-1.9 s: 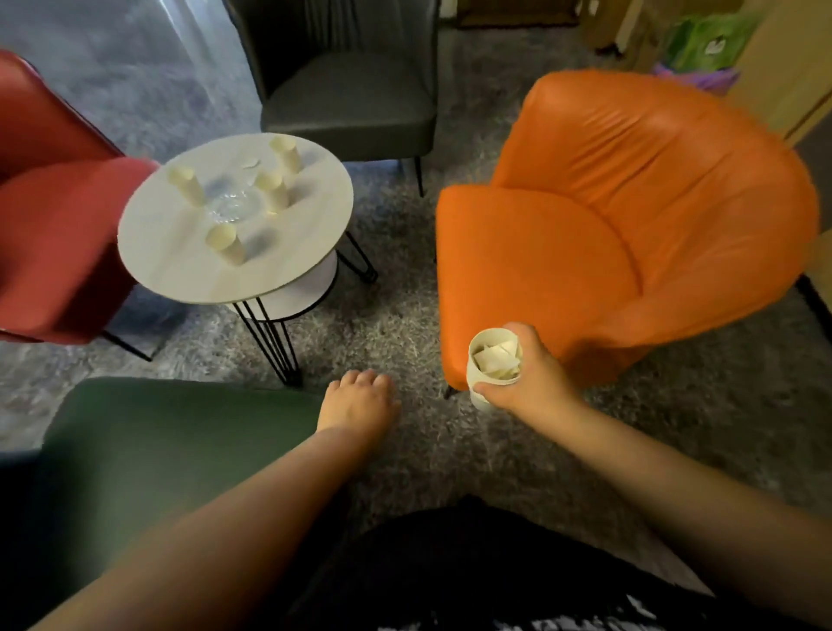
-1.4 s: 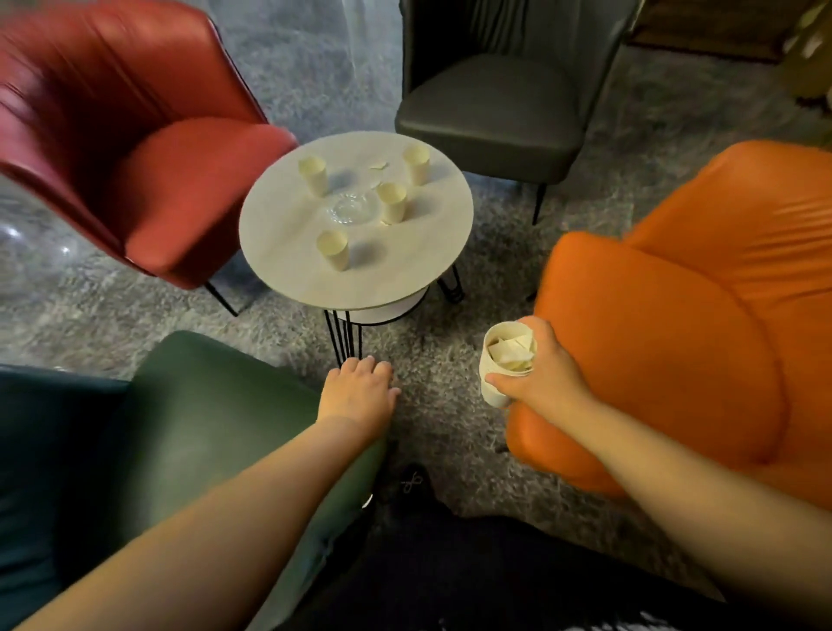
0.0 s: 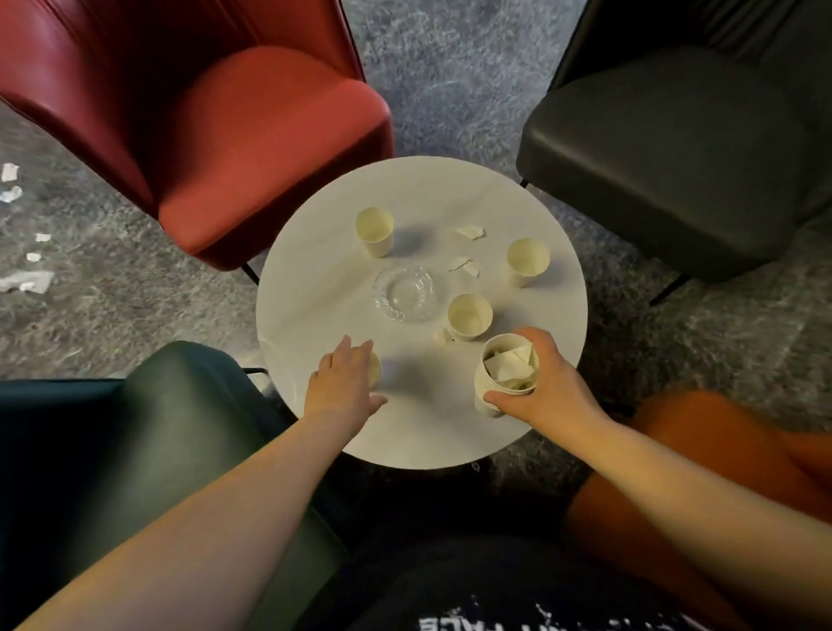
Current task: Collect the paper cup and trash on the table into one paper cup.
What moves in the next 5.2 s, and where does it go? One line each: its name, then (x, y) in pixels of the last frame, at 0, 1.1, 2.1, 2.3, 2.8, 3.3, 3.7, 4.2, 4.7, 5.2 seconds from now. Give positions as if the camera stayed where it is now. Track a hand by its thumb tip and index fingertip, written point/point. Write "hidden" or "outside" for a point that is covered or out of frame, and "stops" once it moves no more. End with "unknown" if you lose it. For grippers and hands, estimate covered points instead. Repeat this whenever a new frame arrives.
stack of paper cups holding paper scraps: (506, 371) (538, 344) (502, 308) (502, 309) (514, 307) (545, 317) (569, 283) (512, 292) stops
empty paper cup: (372, 370) (478, 320) (376, 227) (379, 234) (514, 220) (509, 298) (494, 306) hidden hidden hidden
small white paper scrap: (442, 336) (442, 336) (442, 336) (442, 336) (442, 336) (441, 336) (441, 336) (440, 337) (449, 298) hidden
left hand: (382, 395)/(366, 339) (473, 342)/(481, 292) (388, 241)/(369, 199) (388, 250)/(375, 209) (520, 246)/(517, 188) (503, 319)/(519, 272) (469, 324)/(482, 267) (434, 340)/(443, 328) (450, 297)/(454, 298) (461, 249)/(471, 242)
right hand: (482, 398)/(503, 334) (507, 360)/(545, 322) (473, 323)/(513, 289) (473, 322)/(513, 290) (480, 317)/(525, 287) (508, 325)/(559, 297) (534, 290)/(599, 260) (480, 308)/(521, 268) stops

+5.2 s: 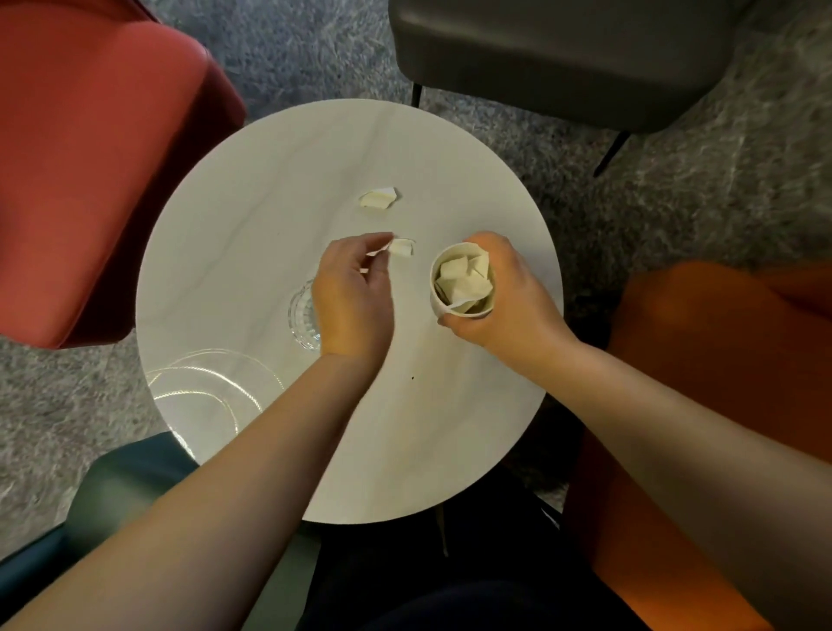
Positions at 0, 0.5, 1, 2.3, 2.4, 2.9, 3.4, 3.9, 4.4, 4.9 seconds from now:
stack of paper cups holding paper scraps: (463, 281) (455, 262) (452, 254) (457, 258) (457, 259) (457, 259) (458, 257) (460, 254) (467, 255) (465, 268)
small white paper scrap: (384, 247) (386, 248) (368, 238) hidden hidden hidden hidden hidden hidden hidden
small white paper scrap: (402, 247) (402, 247) (402, 247) (400, 257) (402, 245) (440, 248) hidden hidden hidden hidden
larger white paper scrap: (378, 199) (378, 199) (378, 199) (378, 199) (378, 199) (378, 199) (383, 194) (394, 216) (466, 248) hidden
left hand: (376, 251)/(385, 234) (389, 261)/(380, 228) (360, 236)/(369, 236) (390, 260)/(388, 257) (395, 248)/(391, 247) (429, 224)/(427, 214) (386, 197)/(377, 174) (382, 221)/(382, 210) (459, 244)/(458, 235) (374, 264)/(379, 252)
right hand: (437, 319)/(462, 248) (430, 301)/(456, 223) (424, 292)/(451, 216) (428, 293)/(459, 218) (428, 293)/(459, 219) (426, 292)/(458, 221) (428, 292)/(460, 221) (430, 292)/(461, 217) (428, 288)/(460, 215) (440, 305)/(467, 232)

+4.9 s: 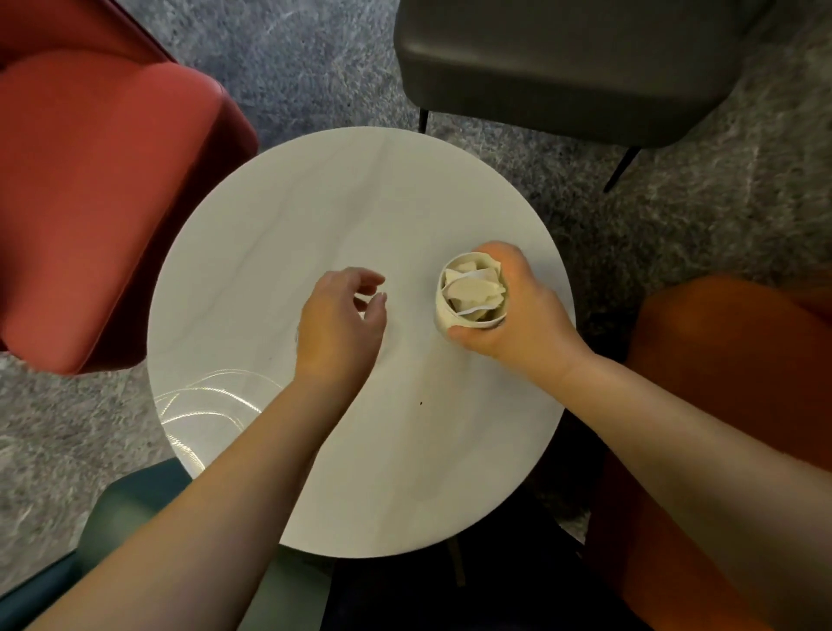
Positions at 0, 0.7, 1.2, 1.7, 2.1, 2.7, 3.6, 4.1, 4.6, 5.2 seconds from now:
stack of paper cups holding paper scraps: (471, 291) (463, 308) (473, 336) (519, 197) (529, 66) (535, 4) outside outside outside outside
left hand: (378, 289)/(383, 277) (324, 414)/(334, 397) (314, 395)/(320, 366) (380, 341)/(352, 307) (422, 265)/(385, 249) (401, 224)/(368, 211) outside outside outside outside
right hand: (446, 331)/(472, 255) (437, 353)/(469, 283) (445, 393)/(483, 288) (495, 259)/(513, 151) (528, 143)/(503, 18) (521, 85)/outside outside outside outside outside

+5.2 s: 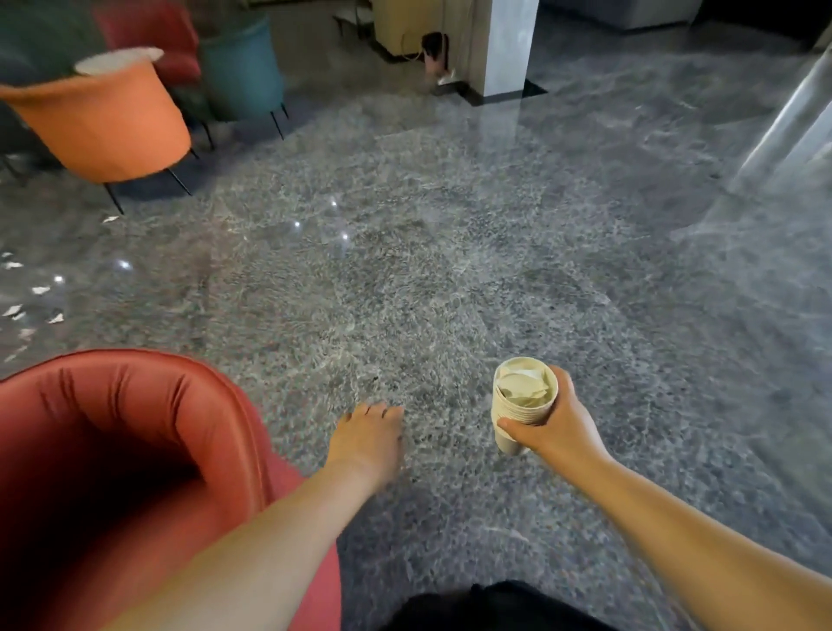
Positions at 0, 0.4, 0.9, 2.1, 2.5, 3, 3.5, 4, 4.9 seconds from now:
stack of paper cups holding paper scraps: (523, 399) (458, 251) (424, 134) (382, 48) (383, 35) (382, 8) (371, 2) (379, 1) outside
left hand: (402, 431)/(398, 408) (364, 303)/(357, 291) (355, 182)/(350, 179) (347, 78)/(344, 78) (347, 59)/(345, 58) (353, 34)/(351, 34) (343, 25)/(342, 26) (353, 20)/(353, 22) (360, 0)/(359, 3)
right hand: (500, 422)/(530, 370) (441, 269)/(465, 229) (410, 146)/(430, 116) (373, 52)/(387, 38) (374, 38)/(387, 27) (375, 12)/(386, 0) (365, 5)/outside (373, 1)/outside outside

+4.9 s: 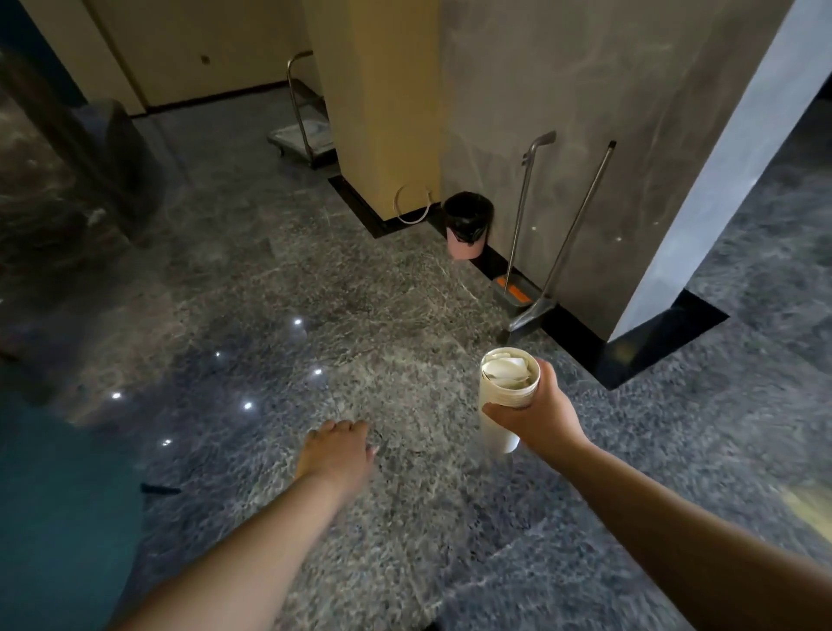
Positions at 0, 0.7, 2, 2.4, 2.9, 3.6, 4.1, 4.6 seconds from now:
stack of paper cups holding paper scraps: (506, 396) (476, 256) (447, 169) (454, 158) (471, 162) (480, 209) (482, 230) (468, 233)
left hand: (373, 442)/(364, 427) (401, 256)/(395, 253) (394, 155)/(391, 156) (402, 139)/(401, 139) (422, 135)/(423, 137) (444, 183)/(444, 184) (447, 208)/(451, 202) (443, 188)/(448, 185)
right hand: (483, 407)/(514, 365) (460, 227)/(475, 205) (427, 133)/(441, 120) (435, 122)/(448, 110) (450, 122)/(466, 116) (462, 173)/(478, 175) (466, 198)/(481, 201) (475, 189)/(480, 191)

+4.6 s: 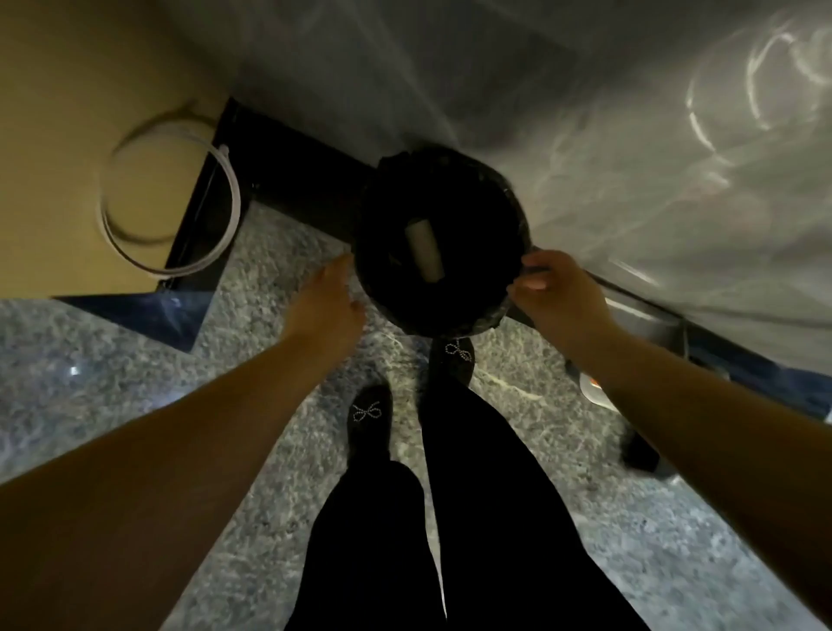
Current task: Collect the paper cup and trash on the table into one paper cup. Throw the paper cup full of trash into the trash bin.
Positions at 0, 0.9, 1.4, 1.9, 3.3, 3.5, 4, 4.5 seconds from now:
long-handled gray dustpan with orange comb: (611, 377) (611, 377) (611, 377) outside outside outside outside outside
gray broom with metal handle: (646, 454) (646, 454) (646, 454) (646, 454) outside outside outside outside
left hand: (353, 296)/(351, 247) outside outside unknown
right hand: (512, 278)/(525, 258) outside outside outside outside outside outside outside

